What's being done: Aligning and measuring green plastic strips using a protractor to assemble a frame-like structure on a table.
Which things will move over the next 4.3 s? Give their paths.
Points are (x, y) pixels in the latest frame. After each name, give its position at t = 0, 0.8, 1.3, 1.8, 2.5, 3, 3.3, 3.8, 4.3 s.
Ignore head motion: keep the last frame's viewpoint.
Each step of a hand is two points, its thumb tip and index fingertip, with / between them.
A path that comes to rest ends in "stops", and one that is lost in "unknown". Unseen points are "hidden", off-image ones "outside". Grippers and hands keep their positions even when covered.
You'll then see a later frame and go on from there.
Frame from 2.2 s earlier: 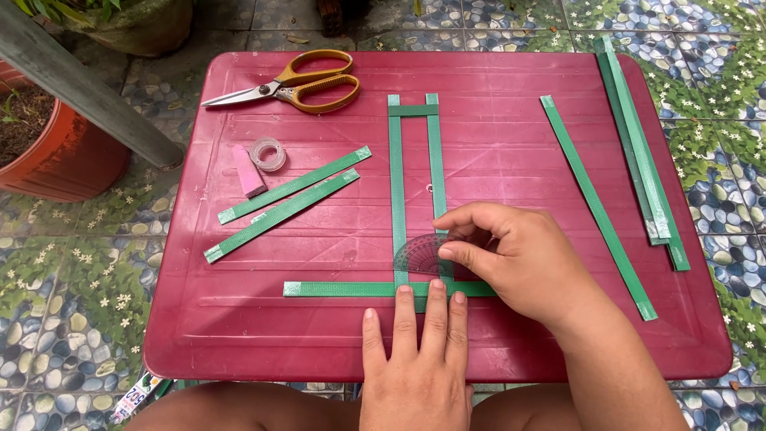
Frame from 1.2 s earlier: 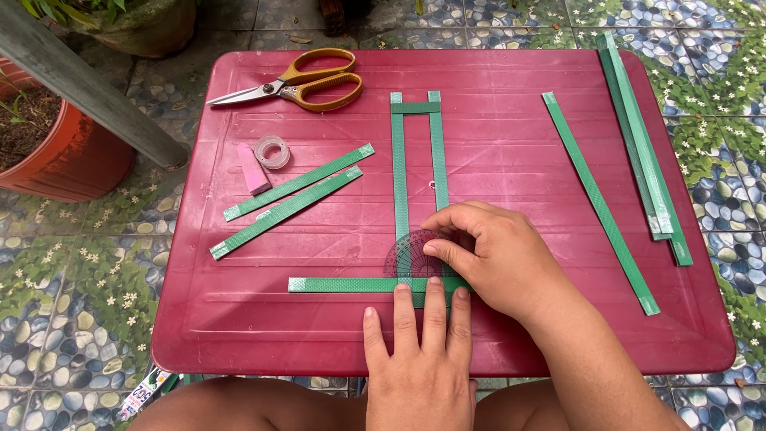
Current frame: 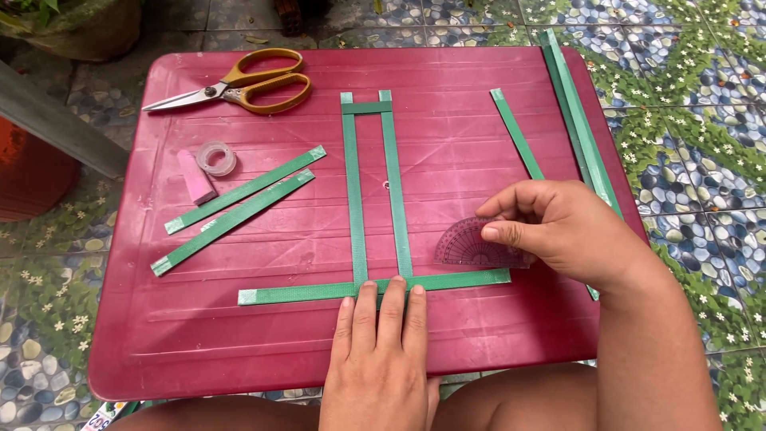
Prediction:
clear semicircular protractor: (480, 243) (465, 252) (467, 256) stops
left hand: (437, 376)/(418, 288) (430, 377)/(431, 289) (431, 370)/(430, 287) (433, 374)/(436, 287) (433, 375)/(437, 289) (432, 373)/(436, 289) (432, 373)/(436, 289) (438, 374)/(426, 292) (439, 383)/(424, 295)
right hand: (485, 233)/(478, 222) (476, 254)/(463, 229) (476, 257)/(462, 235) (475, 263)/(467, 244) stops

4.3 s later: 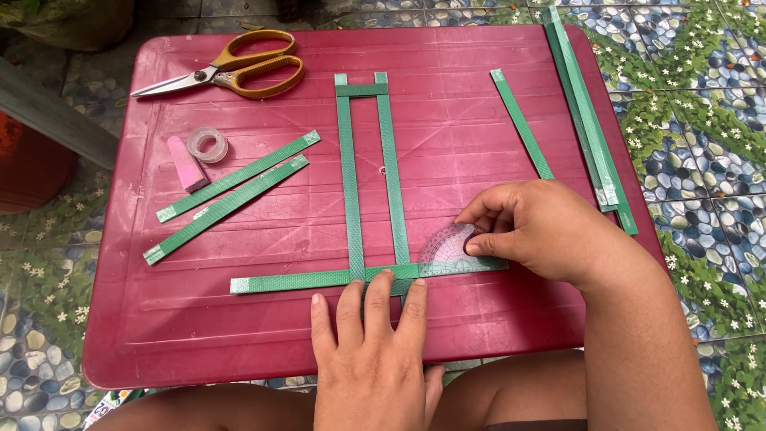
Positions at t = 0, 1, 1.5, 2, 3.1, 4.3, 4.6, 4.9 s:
left hand: (435, 374)/(418, 285) (436, 367)/(404, 278) (435, 368)/(403, 278) (431, 365)/(407, 286) (297, 236)/(297, 227) (393, 303)/(391, 287) stops

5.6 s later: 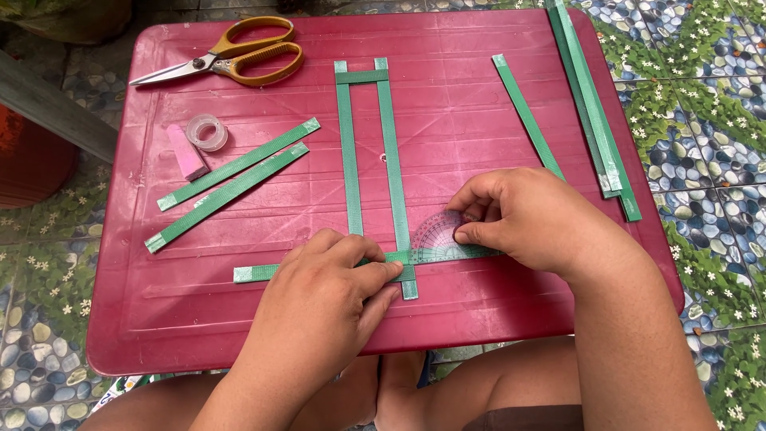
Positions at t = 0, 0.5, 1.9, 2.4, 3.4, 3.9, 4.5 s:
clear semicircular protractor: (452, 237) (453, 236) (463, 235) (460, 234) (460, 235) (460, 234) (378, 216)
left hand: (396, 289)/(396, 274) (397, 288)/(398, 274) (398, 290)/(397, 272) (395, 289)/(394, 271) (394, 290)/(393, 272) (394, 289)/(393, 271) (402, 324)/(391, 263)
right hand: (461, 236)/(449, 219) (462, 235)/(450, 218) (471, 235)/(460, 216) (468, 234)/(457, 215) (467, 234)/(456, 215) (468, 232)/(456, 213) (402, 218)/(397, 187)

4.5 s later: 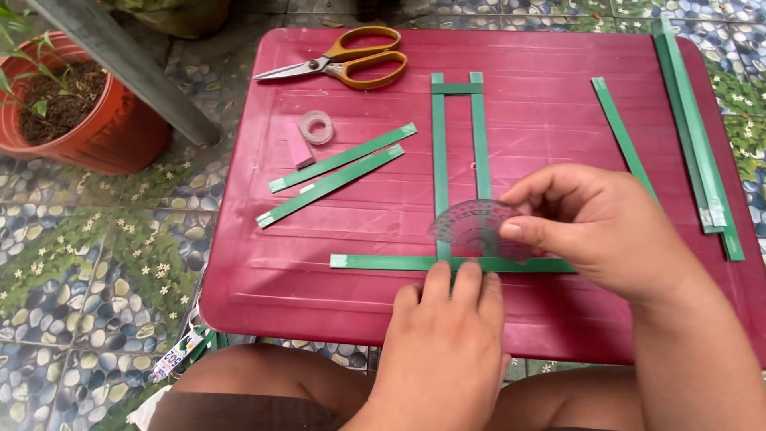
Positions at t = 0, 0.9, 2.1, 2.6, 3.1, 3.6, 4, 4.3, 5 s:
clear semicircular protractor: (481, 229) (386, 241) (385, 248) stops
left hand: (494, 333)/(489, 274) (374, 248)/(364, 246) (375, 254)/(365, 245) (374, 255)/(365, 246) (374, 257)/(363, 243) (374, 258)/(364, 247) (374, 255)/(365, 245) (373, 256)/(364, 247) (375, 256)/(359, 247)
right hand: (506, 234)/(505, 204) (411, 251)/(412, 239) (413, 260)/(422, 250) (414, 260)/(422, 250) (412, 262)/(417, 249) (482, 202)/(474, 195) (516, 219)/(506, 208) (554, 195)/(544, 191) (515, 235)/(504, 210)

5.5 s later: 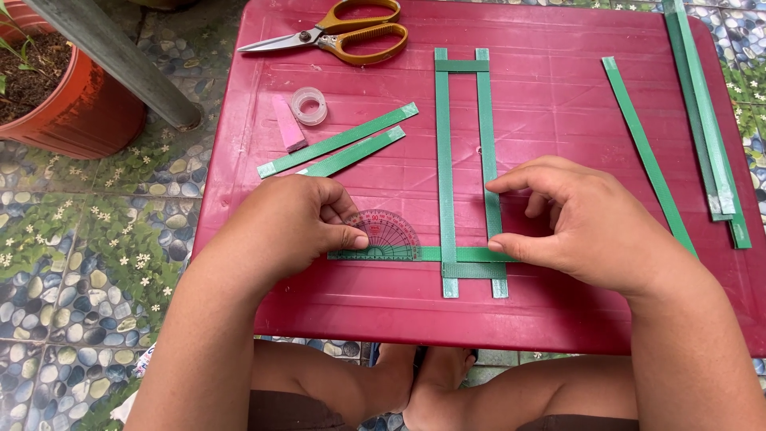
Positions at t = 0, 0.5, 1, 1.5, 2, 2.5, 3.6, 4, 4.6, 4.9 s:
right hand: (495, 248)/(489, 196) (503, 287)/(490, 198) (506, 293)/(483, 196) (504, 292)/(480, 197) (502, 294)/(476, 199) (502, 295)/(484, 246) (490, 301)/(473, 247) (486, 299)/(469, 253) stops

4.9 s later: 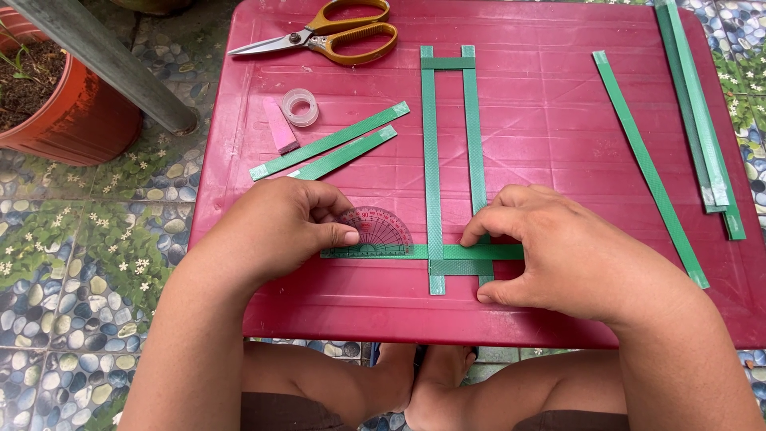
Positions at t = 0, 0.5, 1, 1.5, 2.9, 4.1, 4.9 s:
clear semicircular protractor: (367, 232) (369, 232) (370, 230) (380, 218) (527, 214) (559, 196) (584, 186)
left hand: (356, 240)/(354, 223) (359, 241)/(355, 223) (358, 238)/(352, 222) (370, 221)/(358, 225) (455, 220)/(451, 209) (463, 249)/(456, 223) (464, 269)/(463, 240)
right hand: (481, 297)/(464, 251) (480, 297)/(465, 251) (481, 296)/(464, 249) (479, 298)/(459, 243) (529, 217)/(526, 207) (564, 196)/(561, 180) (593, 185)/(586, 154)

